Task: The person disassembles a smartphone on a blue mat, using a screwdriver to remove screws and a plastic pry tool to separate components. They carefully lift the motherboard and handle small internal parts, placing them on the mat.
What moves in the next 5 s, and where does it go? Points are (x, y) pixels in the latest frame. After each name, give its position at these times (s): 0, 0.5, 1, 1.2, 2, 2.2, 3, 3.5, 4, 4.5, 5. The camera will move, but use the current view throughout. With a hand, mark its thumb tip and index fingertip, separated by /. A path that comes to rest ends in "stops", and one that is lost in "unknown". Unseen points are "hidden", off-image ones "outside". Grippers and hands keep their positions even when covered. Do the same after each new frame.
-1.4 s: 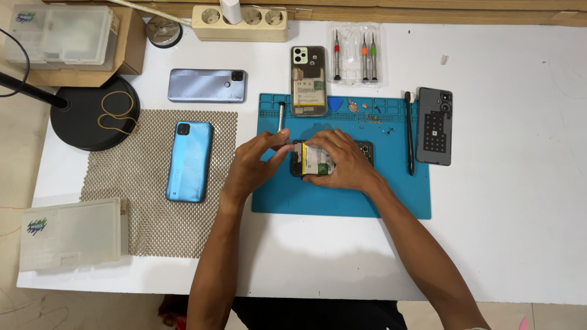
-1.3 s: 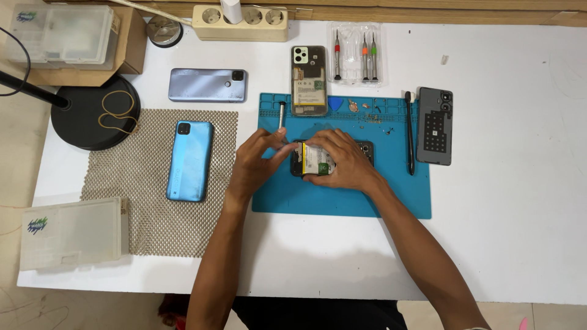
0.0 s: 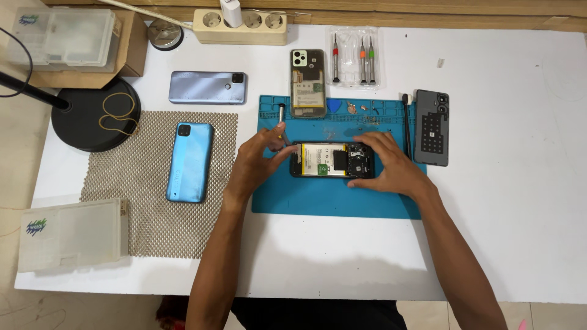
silver screwdriver with blue band: (285, 139) (287, 140) (290, 141) (288, 140) (274, 142) (277, 144) (289, 157) (288, 156) (290, 157) (286, 155) (291, 156)
left hand: (294, 152)/(284, 119) (287, 153)/(282, 131) (293, 154)/(290, 126) (298, 156)/(285, 123) (282, 153)/(258, 120) (285, 156)/(264, 123) (297, 164)/(288, 139) (292, 164)/(288, 137) (300, 161)/(294, 138) (296, 162)/(281, 137) (297, 165)/(286, 145)

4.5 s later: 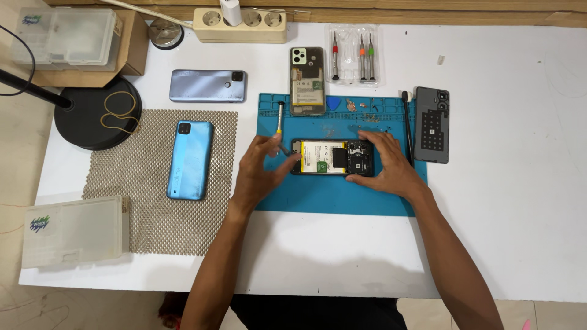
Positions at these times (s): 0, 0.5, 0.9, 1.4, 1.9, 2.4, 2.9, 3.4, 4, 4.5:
silver screwdriver with blue band: (285, 151) (290, 152) (292, 151) (287, 149) (285, 152) (285, 150) (288, 145) (280, 137) (280, 141) (293, 149)
left hand: (296, 158)/(280, 133) (296, 162)/(285, 141) (298, 164)/(288, 141) (290, 158)/(284, 136) (293, 159)/(285, 136) (289, 159)/(279, 136) (290, 158)/(285, 129) (286, 145)/(279, 115) (285, 149)/(274, 118) (297, 161)/(295, 134)

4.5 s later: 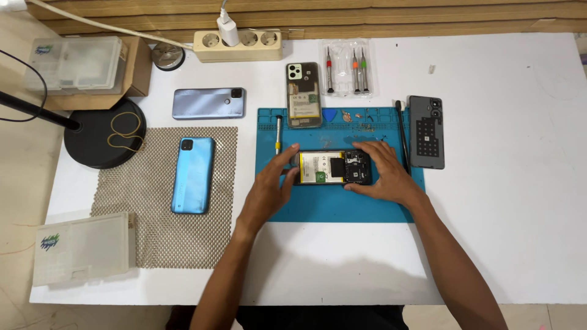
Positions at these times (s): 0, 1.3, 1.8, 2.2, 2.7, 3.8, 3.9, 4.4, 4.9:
silver screwdriver with blue band: (293, 160) (290, 171) (289, 168) (288, 170) (292, 166) (285, 170) stops
left hand: (298, 172)/(295, 146) (294, 183)/(288, 159) (292, 181)/(283, 159) (299, 179)/(286, 153) (297, 181)/(287, 159) (294, 175)/(284, 152) (295, 178)/(280, 156) (292, 177)/(280, 151) (294, 176)/(275, 150)

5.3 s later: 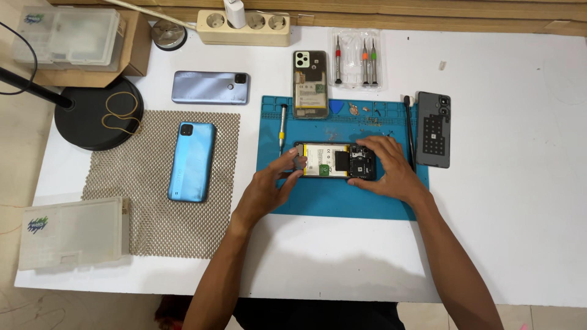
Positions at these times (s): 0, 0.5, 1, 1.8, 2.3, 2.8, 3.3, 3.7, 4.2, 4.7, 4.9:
silver screwdriver with blue band: (296, 162) (296, 163) (299, 164) (298, 164) (298, 163) (300, 160) (297, 161) (298, 161) (287, 153) (279, 149) (281, 150)
left hand: (299, 177)/(293, 151) (293, 177)/(286, 157) (305, 175)/(301, 153) (305, 176)/(298, 150) (309, 174)/(299, 149) (303, 179)/(299, 154) (303, 173)/(297, 148) (303, 172)/(295, 147) (300, 165)/(282, 132) (289, 156)/(264, 130) (291, 158)/(265, 130)

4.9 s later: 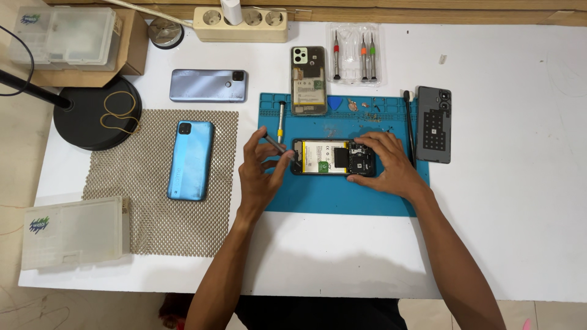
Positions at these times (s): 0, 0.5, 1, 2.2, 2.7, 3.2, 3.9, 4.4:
silver screwdriver with blue band: (279, 148) (285, 150) (296, 151) (293, 151) (298, 152) (296, 151) (294, 147) (289, 144)
left hand: (289, 155)/(262, 127) (294, 157)/(275, 132) (300, 162)/(296, 137) (289, 159)/(287, 141) (300, 165)/(298, 141) (307, 160)/(297, 135) (300, 160)/(292, 135) (300, 153)/(286, 124)

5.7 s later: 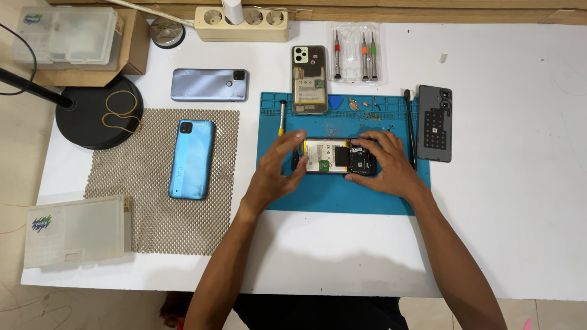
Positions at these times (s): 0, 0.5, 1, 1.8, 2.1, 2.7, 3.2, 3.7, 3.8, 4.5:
silver screwdriver with blue band: (302, 147) (297, 147) (254, 121) (278, 125) (284, 115) (283, 112) (281, 111) (278, 110) (279, 110) (271, 111)
silver screwdriver with yellow band: (282, 124) (282, 124) (282, 124) (284, 114) (288, 104) (278, 92) (274, 88) (269, 89) (271, 90) (263, 97)
blue triangular plastic pry pick: (336, 102) (336, 102) (336, 102) (332, 98) (333, 98) (333, 97) (333, 98) (336, 99) (336, 99) (288, 157)
left hand: (304, 164)/(298, 141) (303, 159)/(294, 133) (260, 132)/(241, 106) (283, 123)/(293, 124) (287, 114)/(296, 110) (284, 102)/(291, 92) (280, 99)/(288, 89) (274, 97)/(282, 89) (275, 98)/(284, 89) (271, 101)/(274, 92)
right hand: (348, 184)/(353, 146) (348, 184)/(353, 146) (347, 183)/(352, 145) (329, 109)/(337, 104) (331, 108)/(337, 95) (331, 107)/(335, 91) (331, 107)/(334, 95) (333, 110)/(344, 97) (333, 109)/(342, 97) (290, 162)/(291, 153)

